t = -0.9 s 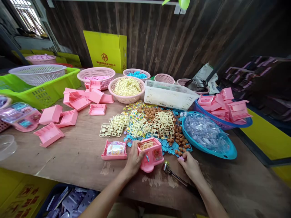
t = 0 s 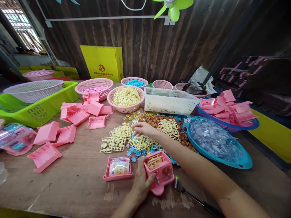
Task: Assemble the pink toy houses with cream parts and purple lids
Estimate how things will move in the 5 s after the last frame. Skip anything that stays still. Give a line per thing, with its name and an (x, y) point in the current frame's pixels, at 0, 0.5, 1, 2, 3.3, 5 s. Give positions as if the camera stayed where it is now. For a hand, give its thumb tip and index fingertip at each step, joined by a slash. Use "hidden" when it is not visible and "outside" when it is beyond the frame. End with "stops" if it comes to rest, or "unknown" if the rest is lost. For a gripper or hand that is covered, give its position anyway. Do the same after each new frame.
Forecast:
small blue plastic piece: hidden hidden hidden hidden (197, 159) (252, 155)
left hand: (155, 172)/(149, 160) (149, 164)/(147, 154) (151, 168)/(147, 157) (149, 172)/(147, 161) (149, 171)/(145, 160) unknown
right hand: (134, 129)/(133, 128) (167, 175)/(164, 153) (156, 173)/(158, 180) (188, 126)/(183, 125) (194, 160)/(192, 155) (246, 153)/(247, 151)

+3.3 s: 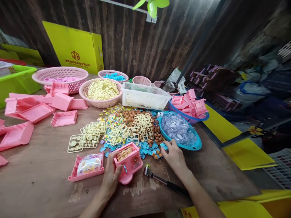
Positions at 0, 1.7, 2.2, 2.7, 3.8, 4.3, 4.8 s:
small blue plastic piece: (164, 146) (202, 139) hidden hidden (192, 129) stops
small blue plastic piece: hidden hidden hidden hidden (137, 162) (142, 144) (149, 144)
right hand: (162, 147)/(162, 143) (200, 138)/(200, 136) (192, 121)/(192, 118) (147, 111)/(149, 109) (140, 153)/(135, 158) (139, 148)/(138, 142) (150, 139)/(146, 142)

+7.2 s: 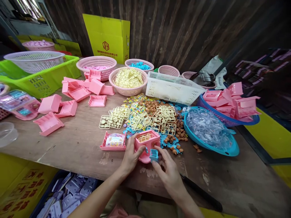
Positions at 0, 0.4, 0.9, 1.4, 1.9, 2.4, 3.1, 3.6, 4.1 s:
blue plastic door piece: (154, 154) (152, 151) (158, 147) (146, 146) (147, 145) (146, 144) (145, 142) (145, 142) (147, 149)
left hand: (143, 145)/(139, 134) (141, 142)/(138, 134) (140, 142)/(138, 133) (138, 142)/(137, 134) (140, 143)/(138, 136) (140, 142)/(138, 139) (138, 141)/(137, 137) (138, 140)/(137, 137) unknown
right hand: (154, 159)/(153, 148) (155, 155)/(152, 146) (158, 149)/(157, 144) (145, 150)/(147, 141) (145, 149)/(148, 136) (145, 148)/(146, 135) (145, 146)/(146, 145) (145, 146)/(145, 146) (148, 153)/(149, 152)

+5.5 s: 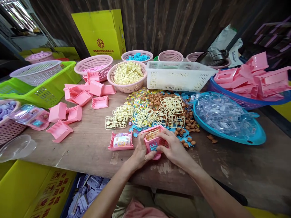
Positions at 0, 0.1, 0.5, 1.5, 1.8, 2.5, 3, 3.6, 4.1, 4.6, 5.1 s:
pink toy house: (154, 140) (154, 141) (153, 140) (154, 147) (154, 146) (157, 143) (158, 144) (155, 139) (154, 138) (156, 136) (157, 137)
blue plastic door piece: (154, 146) (154, 147) (153, 146) (154, 159) (154, 158) (156, 155) (158, 154) (155, 143) (154, 142) stops
small round purple button: hidden hidden hidden hidden hidden (161, 166) (162, 159) (155, 169) (148, 178) hidden hidden
left hand: (157, 152)/(149, 133) (158, 152)/(149, 134) (156, 151)/(149, 132) (132, 131)/(133, 131) (136, 130)/(137, 131) (161, 167)/(168, 160) (155, 148)/(151, 132) (147, 136)/(146, 132) (146, 134)/(146, 132) (146, 131)/(147, 132) (148, 132)/(149, 134)
right hand: (159, 145)/(154, 140) (159, 145)/(154, 141) (156, 145)/(152, 137) (157, 139)/(154, 138) (165, 145)/(161, 144) (160, 164)/(157, 165) (160, 157)/(163, 161) (162, 148)/(158, 148) (162, 155)/(157, 152) (149, 205)/(146, 207) (157, 195)/(150, 192)

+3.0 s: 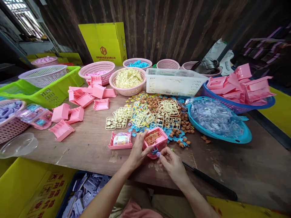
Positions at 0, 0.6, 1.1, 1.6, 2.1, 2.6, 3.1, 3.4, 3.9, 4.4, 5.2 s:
pink toy house: (156, 141) (152, 137) (152, 136) (153, 134) (154, 135) (154, 137) (149, 140) (150, 140) (150, 139) stops
blue plastic door piece: (155, 151) (152, 141) (151, 140) (152, 138) (153, 139) (154, 142) (148, 145) (150, 145) (151, 145) (152, 144) (155, 142)
small round purple button: (158, 154) (152, 164) (146, 172) hidden hidden hidden (149, 194) (155, 155) (154, 146) hidden hidden
left hand: (152, 145)/(149, 131) (145, 134)/(145, 131) (144, 132)/(144, 131) (144, 130)/(145, 132) (146, 131)/(147, 133) (150, 135)/(147, 130) (143, 138)/(141, 132) (144, 139)/(142, 133) (145, 139)/(144, 134) (146, 139)/(144, 134) (150, 137)/(147, 134)
right hand: (157, 153)/(160, 157) (158, 144)/(155, 145) (158, 151)/(154, 149) (146, 201)/(143, 204) (155, 195)/(147, 192) (152, 189)/(144, 182) (153, 193)/(146, 194) (158, 154)/(156, 150) (157, 148)/(155, 148) (157, 147)/(155, 149) (160, 146)/(159, 148)

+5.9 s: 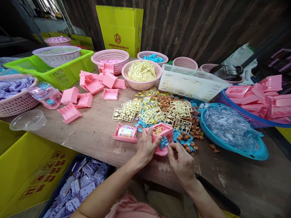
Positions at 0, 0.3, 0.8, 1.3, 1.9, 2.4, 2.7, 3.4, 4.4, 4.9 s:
pink toy house: (161, 137) (161, 138) (162, 137) (163, 136) (159, 136) (159, 144) stops
blue plastic door piece: (164, 143) (163, 142) (164, 142) (166, 142) (162, 147) (152, 154) stops
left hand: (160, 136)/(156, 131) (159, 135)/(155, 131) (161, 135)/(157, 131) (165, 134)/(158, 129) (161, 144)/(156, 134) (147, 140)/(149, 120) (125, 119)/(128, 107) (117, 119)/(118, 114) (98, 174)/(97, 172) (98, 172)/(96, 171)
right hand: (170, 147)/(168, 150) (170, 146)/(168, 150) (169, 147)/(165, 148) (171, 146)/(169, 147) (164, 151)/(163, 153) (165, 148)/(167, 138) (161, 149)/(163, 136) (172, 150)/(174, 139) unknown

